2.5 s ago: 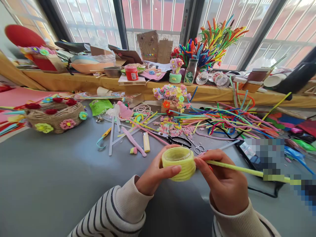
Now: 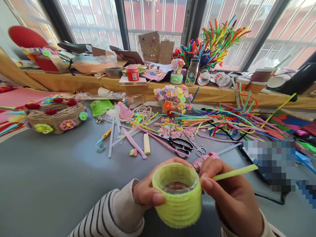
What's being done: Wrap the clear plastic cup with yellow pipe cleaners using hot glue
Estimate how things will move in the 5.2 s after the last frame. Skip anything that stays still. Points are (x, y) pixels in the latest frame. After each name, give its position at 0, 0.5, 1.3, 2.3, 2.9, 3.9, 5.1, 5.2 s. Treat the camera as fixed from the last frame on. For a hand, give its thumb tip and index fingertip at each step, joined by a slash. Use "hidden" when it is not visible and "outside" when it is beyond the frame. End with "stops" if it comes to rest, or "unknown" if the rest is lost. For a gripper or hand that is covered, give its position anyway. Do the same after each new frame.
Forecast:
clear cup wrapped in yellow pipe cleaner: (177, 194) (169, 166) (168, 164) (174, 169) (174, 168) (173, 166) (174, 169) (174, 169)
pink hot glue gun: (207, 159) (207, 159) (220, 152) (234, 158) (236, 160) (238, 161) (239, 157) (239, 156)
left hand: (164, 204)/(192, 171) (154, 158)/(181, 151) (163, 166)/(175, 144) (180, 194)/(176, 147) (180, 193)/(175, 147) (180, 193)/(174, 146) (181, 197)/(176, 147) (181, 196)/(177, 148)
right hand: (201, 179)/(204, 186) (214, 161)/(213, 157) (216, 158)/(226, 158) (221, 164)/(236, 158) (222, 167)/(242, 162) (222, 166)/(240, 163) (224, 163)/(245, 162) (224, 163)/(246, 162)

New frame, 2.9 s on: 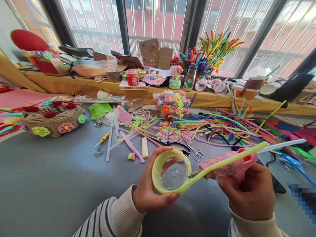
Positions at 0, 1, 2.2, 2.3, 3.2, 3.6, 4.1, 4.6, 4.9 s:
clear cup wrapped in yellow pipe cleaner: (172, 172) (171, 171) (172, 173) (172, 173) (173, 174) (174, 173) (167, 164) (161, 158) (164, 163)
pink hot glue gun: (231, 165) (233, 166) (234, 162) (234, 161) (231, 159) (229, 156) (232, 150) (229, 167) (225, 169)
left hand: (177, 198)/(173, 151) (177, 197)/(172, 150) (178, 201)/(174, 152) (178, 200)/(175, 152) (179, 202)/(176, 153) (179, 202)/(177, 153) (167, 176)/(164, 142) (160, 166)/(159, 135) (162, 170)/(163, 139)
right hand: (218, 171)/(237, 166) (218, 171)/(235, 167) (220, 168)/(240, 166) (220, 168)/(240, 166) (217, 166)/(237, 164) (217, 164)/(235, 164) (220, 155)/(234, 159) (225, 170)/(233, 174) (223, 171)/(233, 169)

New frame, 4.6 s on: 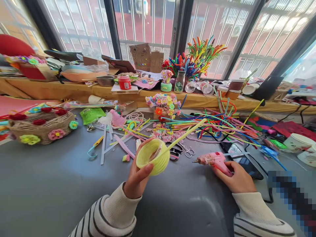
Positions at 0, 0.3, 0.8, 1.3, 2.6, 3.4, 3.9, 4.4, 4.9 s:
clear cup wrapped in yellow pipe cleaner: (153, 157) (156, 161) (160, 166) (164, 175) (165, 189) (166, 194) (166, 179) (163, 168) (165, 169)
left hand: (152, 163)/(151, 136) (153, 166)/(155, 140) (159, 179)/(163, 146) (159, 190)/(167, 154) (153, 207)/(174, 168) (150, 209)/(178, 172) (153, 173)/(180, 156) (152, 159)/(173, 151) (154, 160)/(172, 153)
right hand: (213, 164)/(220, 167) (210, 165)/(219, 163) (194, 155)/(194, 157) (196, 162)/(197, 163) (188, 173)/(191, 174) (185, 175)/(187, 178) (186, 162)/(188, 168) (198, 150)/(200, 143) (170, 191)/(176, 161)

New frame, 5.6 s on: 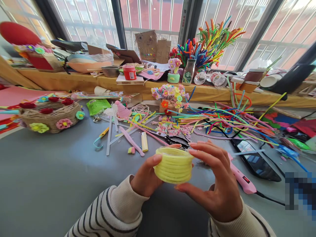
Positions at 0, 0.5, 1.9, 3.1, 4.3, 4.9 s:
clear cup wrapped in yellow pipe cleaner: (173, 165) (175, 165) (194, 143) (195, 144) (190, 147) (184, 152)
left hand: (161, 155)/(181, 143) (162, 152)/(178, 148) (183, 166)/(178, 171) (181, 185)/(178, 191) (135, 163)/(132, 146) (138, 155)/(138, 155)
right hand: (177, 184)/(191, 154) (179, 178)/(194, 146) (195, 158)/(217, 137) (195, 155)/(214, 140) (192, 159)/(208, 142) (187, 164)/(201, 146)

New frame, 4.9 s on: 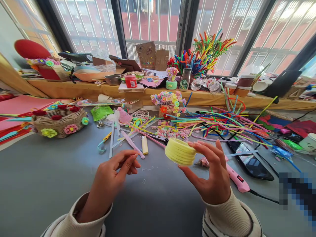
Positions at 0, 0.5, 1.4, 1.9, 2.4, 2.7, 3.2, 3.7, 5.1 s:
clear cup wrapped in yellow pipe cleaner: (180, 152) (174, 156) (172, 157) (173, 159) (175, 162) (172, 159) (165, 153) (167, 154) (164, 158)
pink hot glue gun: (230, 171) (230, 171) (230, 171) (230, 171) (230, 171) (230, 171) (220, 162) (222, 146) (220, 158)
left hand: (139, 156)/(139, 157) (179, 157)/(178, 148) (171, 152)/(175, 147) (170, 155)/(177, 149) (173, 156)/(181, 152) (166, 150)/(174, 150) (156, 144)/(171, 146) (158, 146)/(171, 148) (168, 167)/(160, 146)
right hand: (183, 163)/(194, 147) (178, 166)/(184, 150) (181, 171)/(197, 144) (195, 157)/(193, 162) (195, 156)/(194, 160) (208, 150)/(206, 151) (220, 167)/(231, 170) (217, 153)/(229, 151) (206, 163)/(223, 162)

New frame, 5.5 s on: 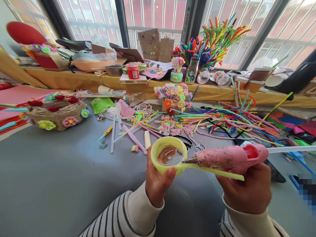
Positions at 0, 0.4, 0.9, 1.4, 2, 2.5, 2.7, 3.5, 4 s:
pink hot glue gun: (234, 159) (234, 159) (234, 159) (236, 157) (236, 155) (236, 154) (236, 153) (235, 151) (240, 144)
right hand: (216, 163)/(235, 176) (215, 163)/(234, 171) (216, 164)/(231, 171) (218, 162)/(239, 178) unknown

